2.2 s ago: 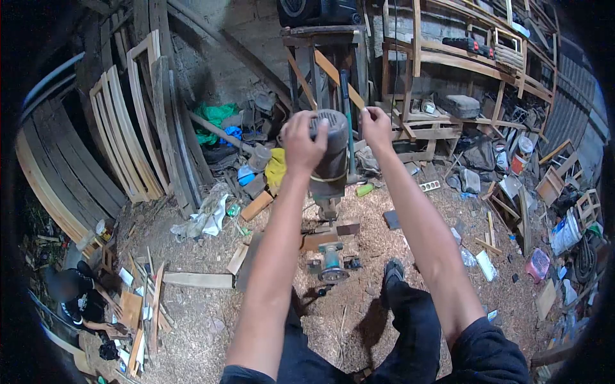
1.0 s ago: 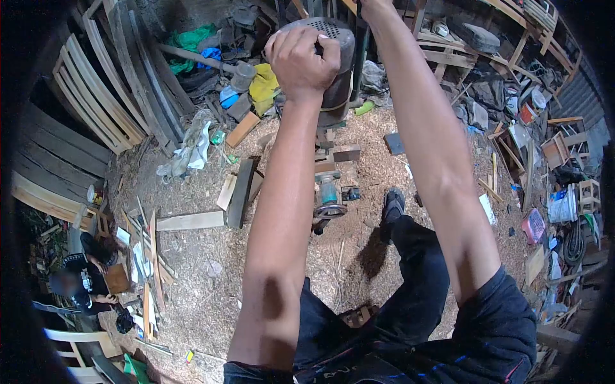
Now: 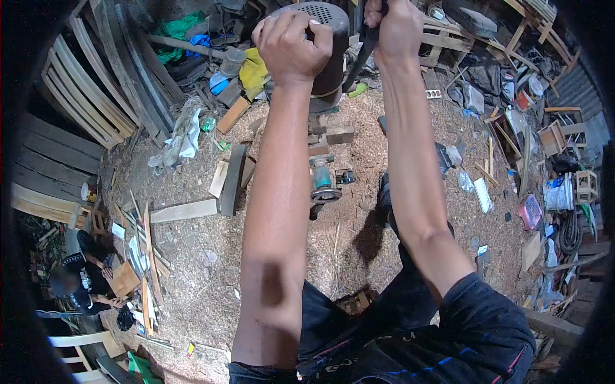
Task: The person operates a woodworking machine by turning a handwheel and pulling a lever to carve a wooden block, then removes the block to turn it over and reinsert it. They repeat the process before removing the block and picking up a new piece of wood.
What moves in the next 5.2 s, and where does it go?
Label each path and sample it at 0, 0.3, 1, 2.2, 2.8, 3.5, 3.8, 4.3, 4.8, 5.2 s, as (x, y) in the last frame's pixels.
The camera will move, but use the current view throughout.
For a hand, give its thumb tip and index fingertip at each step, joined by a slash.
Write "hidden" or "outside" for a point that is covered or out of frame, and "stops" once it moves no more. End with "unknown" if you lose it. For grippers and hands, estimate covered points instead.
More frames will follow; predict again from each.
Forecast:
teal machine lever with black grip: (365, 50) (375, 69) (362, 129) (350, 34) hidden hidden hidden hidden hidden hidden
left hand: (313, 22)/(312, 19) (315, 26)/(317, 23) (321, 35)/(316, 35) (309, 14)/(310, 14) outside (315, 181)/(312, 183) stops
right hand: outside (395, 28)/(377, 40) (386, 188)/(380, 190) outside (335, 9)/(337, 9) (335, 179)/(336, 182) (342, 179)/(337, 188) (338, 177)/(353, 178) (340, 180)/(354, 175) (362, 173)/(354, 180)

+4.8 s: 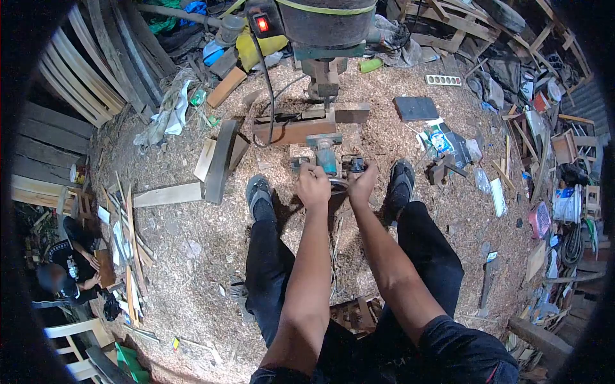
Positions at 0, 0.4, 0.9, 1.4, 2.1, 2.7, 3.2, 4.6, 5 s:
right hand: (348, 168)/(365, 163) (376, 161)/(366, 169) (378, 159)/(369, 164) (381, 159)/(371, 161) (367, 165)/(363, 169) (351, 164)/(352, 171) (358, 162)/(350, 168) (353, 165)/(360, 172) (346, 169)/(362, 168)

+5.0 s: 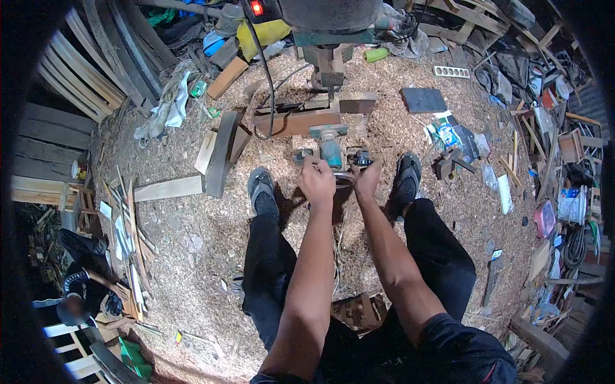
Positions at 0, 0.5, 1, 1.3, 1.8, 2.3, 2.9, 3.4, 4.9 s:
left hand: (319, 160)/(320, 160) (314, 144)/(310, 137) unknown
right hand: (351, 162)/(368, 161) (378, 138)/(389, 129) unknown

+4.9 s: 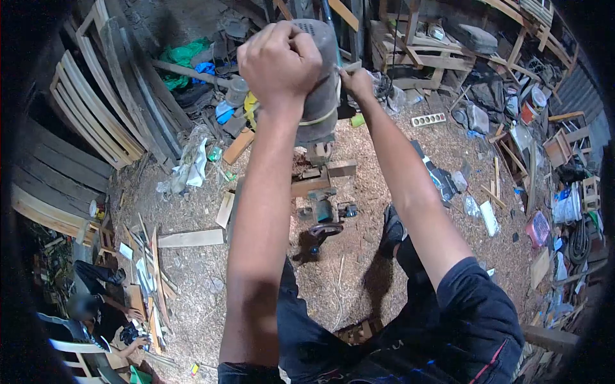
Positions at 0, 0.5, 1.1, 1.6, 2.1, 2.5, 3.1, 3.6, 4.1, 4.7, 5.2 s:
metal handwheel with crank handle: (326, 229) (326, 229) (325, 223) (326, 224) (323, 222) (323, 221) (322, 219) (323, 219) (320, 217) (319, 214) (317, 212)
left hand: (293, 34)/(299, 33) (300, 198)/(296, 193) (322, 213)/(317, 210) stops
right hand: (335, 68)/(346, 78) (362, 199)/(367, 204) (346, 215)/(349, 219) (342, 215)/(356, 212) (345, 211)/(351, 212) (352, 209)/(347, 213) (344, 215)/(346, 216) (344, 213)/(349, 214) (344, 214)/(350, 211) (351, 214)/(348, 217) (351, 213)/(348, 217)

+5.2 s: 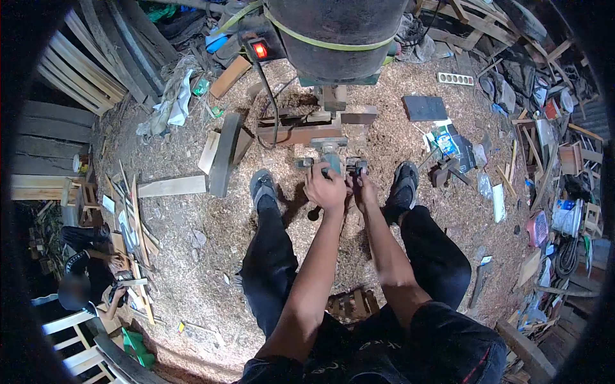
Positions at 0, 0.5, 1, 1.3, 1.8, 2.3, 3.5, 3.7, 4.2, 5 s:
right hand: (361, 171)/(356, 173) (358, 171)/(357, 175) (357, 173)/(358, 175) (362, 169)/(359, 171) (359, 170)/(357, 176) (370, 154)/(386, 150) unknown

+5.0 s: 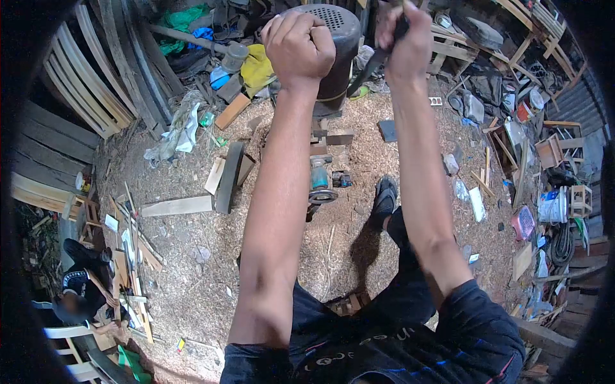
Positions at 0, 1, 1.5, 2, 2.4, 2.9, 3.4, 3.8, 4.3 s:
teal machine lever with black grip: (376, 60) (378, 92) (378, 106) (359, 154) (384, 66) (363, 56) (353, 52) (353, 52) hidden

